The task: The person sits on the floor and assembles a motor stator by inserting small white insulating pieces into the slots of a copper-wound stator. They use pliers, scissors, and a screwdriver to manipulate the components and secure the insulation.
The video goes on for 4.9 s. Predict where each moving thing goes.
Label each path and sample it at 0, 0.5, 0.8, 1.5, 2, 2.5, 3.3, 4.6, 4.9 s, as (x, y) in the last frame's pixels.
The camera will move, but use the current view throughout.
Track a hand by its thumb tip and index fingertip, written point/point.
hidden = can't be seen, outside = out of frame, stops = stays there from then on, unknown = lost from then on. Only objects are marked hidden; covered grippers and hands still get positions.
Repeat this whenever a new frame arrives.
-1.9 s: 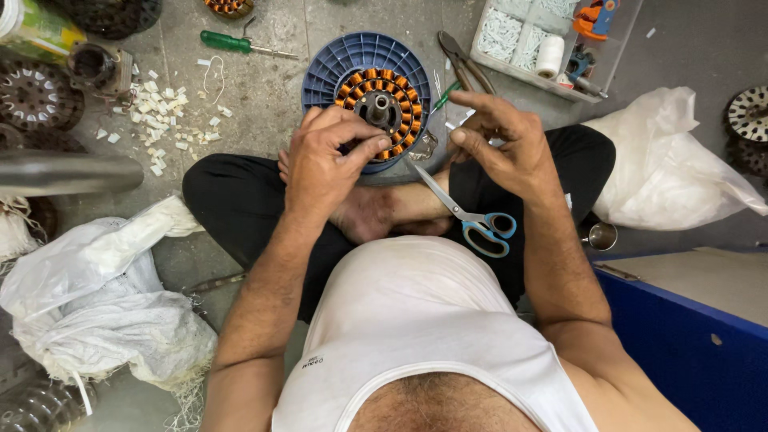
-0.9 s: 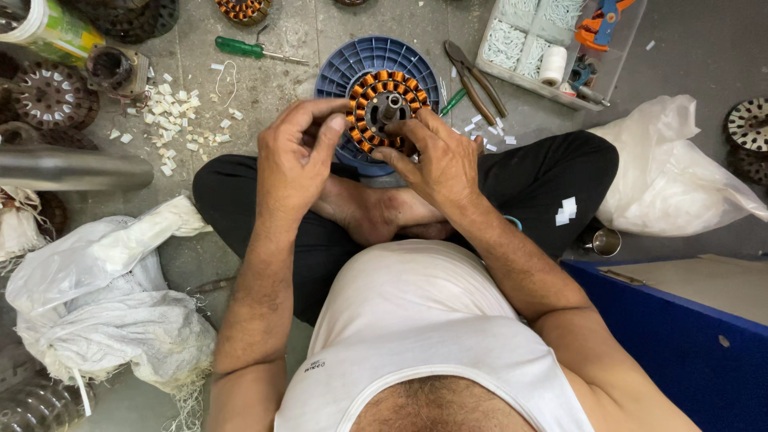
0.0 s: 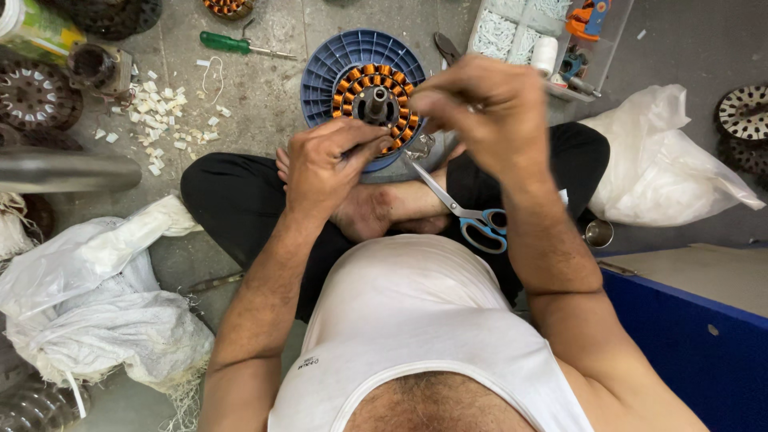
copper-wound motor stator: (374, 109) (377, 108) (377, 108) (377, 108) (377, 108) (377, 108) (383, 105) (389, 109) (396, 110)
small green-handled screwdriver: (445, 97) (445, 97) (445, 97) (445, 97) (445, 97) (457, 85) (491, 82) (471, 103) (465, 106)
left hand: (384, 142)/(383, 130) (387, 162)/(384, 144) (383, 136)/(381, 123) (393, 120)/(388, 109) (410, 116)/(406, 105) (409, 140)/(407, 123) (395, 157)/(366, 57) (423, 95)/(432, 71) (419, 99)/(435, 69)
right hand: (421, 98)/(422, 95) (392, 124)/(397, 116) (392, 103)/(396, 104) (387, 112)/(393, 100) (488, 43)/(487, 43) (431, 105)/(443, 103) (474, 96)/(488, 75) (447, 111)/(476, 88) (442, 114)/(465, 90)

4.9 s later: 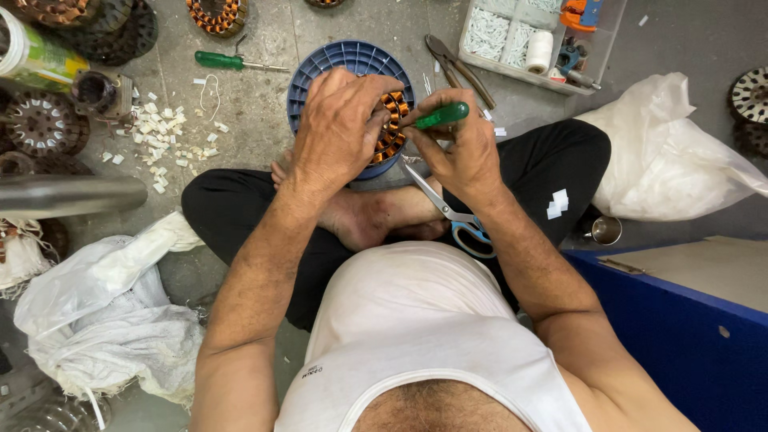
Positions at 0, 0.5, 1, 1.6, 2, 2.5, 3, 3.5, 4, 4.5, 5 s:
copper-wound motor stator: (370, 124) (366, 124) (361, 123) (359, 126) (360, 122) (357, 122) (354, 122) (345, 123) (355, 116) stops
small green-handled screwdriver: (432, 119) (406, 128) (385, 126) (415, 123) (404, 127) (387, 129) (381, 129) (413, 123) (419, 126) (412, 127) (392, 136)
left hand: (385, 116)/(395, 86) (383, 114)/(390, 88) (379, 115)/(382, 87) (377, 128)/(369, 85) (362, 129)/(364, 101) (356, 127)/(362, 98) (355, 120)/(355, 96) (349, 123)/(347, 103) (362, 146)/(361, 142) (371, 136)/(371, 134) (360, 125)/(363, 119)
right hand: (408, 129)/(427, 105) (395, 136)/(407, 112) (388, 139)/(390, 114) (401, 133)/(416, 105) (392, 137)/(407, 112) (381, 141)/(389, 121) (380, 141)/(383, 122) (399, 134)/(415, 107) (403, 137)/(419, 112) (397, 140)/(411, 113) (388, 144)/(394, 124)

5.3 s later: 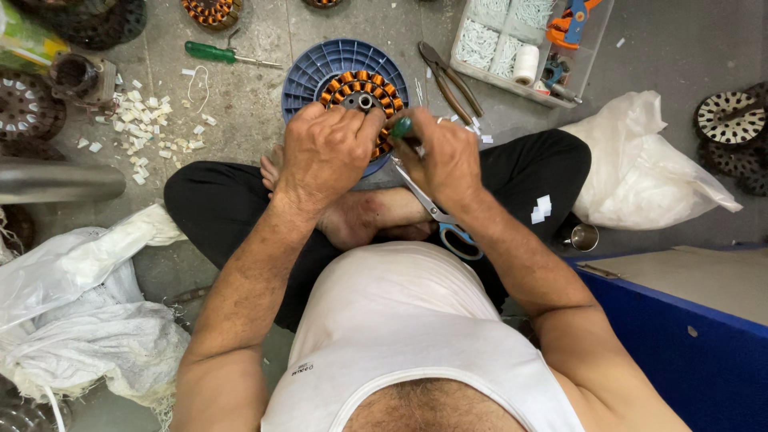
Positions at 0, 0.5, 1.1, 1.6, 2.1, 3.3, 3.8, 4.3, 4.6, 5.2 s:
small green-handled screwdriver: (401, 127) (402, 127) (418, 123) (416, 126) (409, 131) (473, 88) (419, 104) (430, 123) stops
left hand: (368, 119)/(372, 111) (379, 145)/(363, 127) (363, 132)/(358, 134) (361, 123)/(353, 135) (369, 121)/(358, 134) (347, 104)/(332, 111) (379, 118)/(351, 99) (387, 103)/(369, 84) (407, 128)/(393, 113) (502, 279)/(479, 263)
right hand: (392, 138)/(399, 118) (396, 137)/(401, 117) (401, 136)/(419, 110) (397, 138)/(418, 115) (394, 143)/(410, 120) (446, 101)/(465, 78) (431, 114)/(437, 95) (436, 136)/(444, 116) (473, 212)/(469, 181) (286, 414)/(280, 407)

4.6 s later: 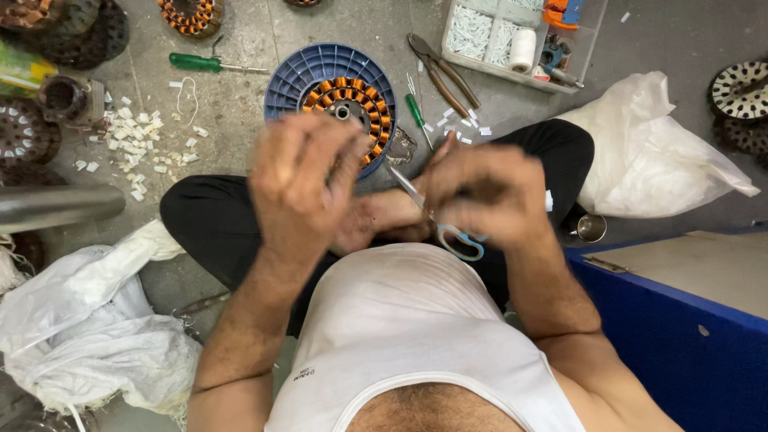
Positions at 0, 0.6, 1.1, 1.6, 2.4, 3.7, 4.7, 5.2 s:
copper-wound motor stator: (344, 121) (344, 121) (344, 121) (344, 121) (344, 121) (341, 124) (325, 130) (325, 130)
left hand: (369, 138)/(353, 124) (487, 281)/(465, 265) (504, 280)/(484, 261) (510, 264)/(499, 240) (404, 243)/(405, 230) (344, 215)/(337, 216) (337, 210)/(330, 210) (330, 203)/(323, 210)
right hand: (440, 222)/(435, 189) outside (264, 428)/(258, 411) outside/(231, 417) (345, 200)/(342, 187) (355, 148)/(361, 146) (460, 89)/(464, 78) (509, 32)/(502, 26)

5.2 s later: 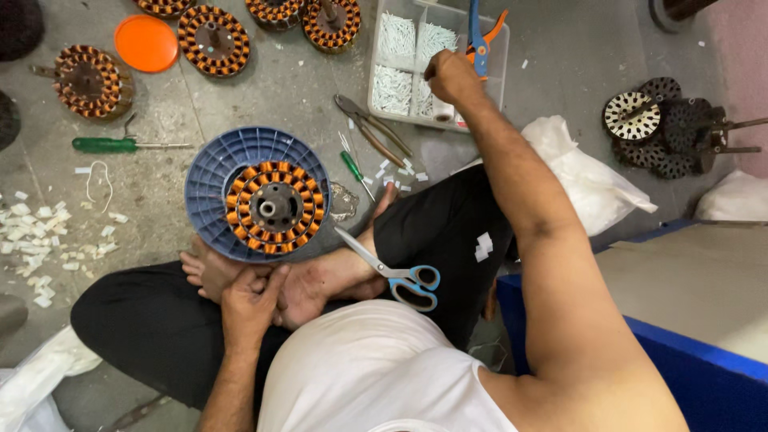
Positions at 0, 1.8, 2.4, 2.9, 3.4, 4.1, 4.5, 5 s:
blue-handled scissors: (389, 272) (389, 272) (389, 272) (389, 272) (389, 272) (389, 272) (364, 289) (374, 283)
thin white insulating sleeve: hidden hidden hidden hidden (354, 190) (334, 306) (331, 302) (311, 290)
left hand: (284, 269)/(278, 277) (270, 271)/(263, 292) (274, 271)/(273, 270) (279, 265)/(276, 274) (284, 271)/(281, 279) (331, 315)/(334, 294) (327, 303)/(323, 292) (308, 297)/(304, 283)

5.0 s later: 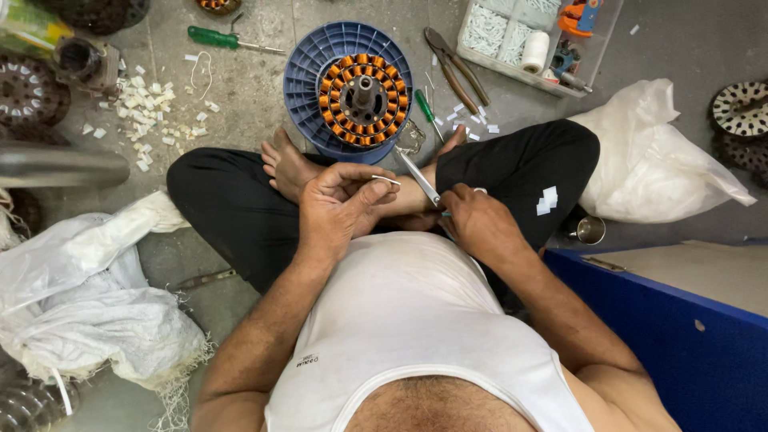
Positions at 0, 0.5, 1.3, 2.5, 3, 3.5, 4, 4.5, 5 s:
blue-handled scissors: (438, 203) (444, 208) (466, 211) (467, 220) (440, 195) (428, 223) stops
thin white insulating sleeve: (385, 180) (391, 178) (424, 162) (363, 180) (379, 177) (395, 183) (381, 152) (395, 104) (402, 107)
left hand: (382, 184)/(380, 172) (389, 185)/(384, 172) (420, 175)/(411, 161) (367, 186)/(365, 174) (380, 190)/(373, 178) (389, 191)/(377, 179) (380, 157)/(374, 143) (399, 109)/(392, 89) (401, 98)/(397, 89)
right hand: (442, 218)/(445, 206) (455, 225)/(463, 211) (474, 275)/(439, 191) (464, 252)/(465, 210) (444, 231)/(432, 206) (404, 160)/(402, 152) (389, 93)/(395, 86) (400, 88)/(403, 79) (426, 63)/(428, 40)

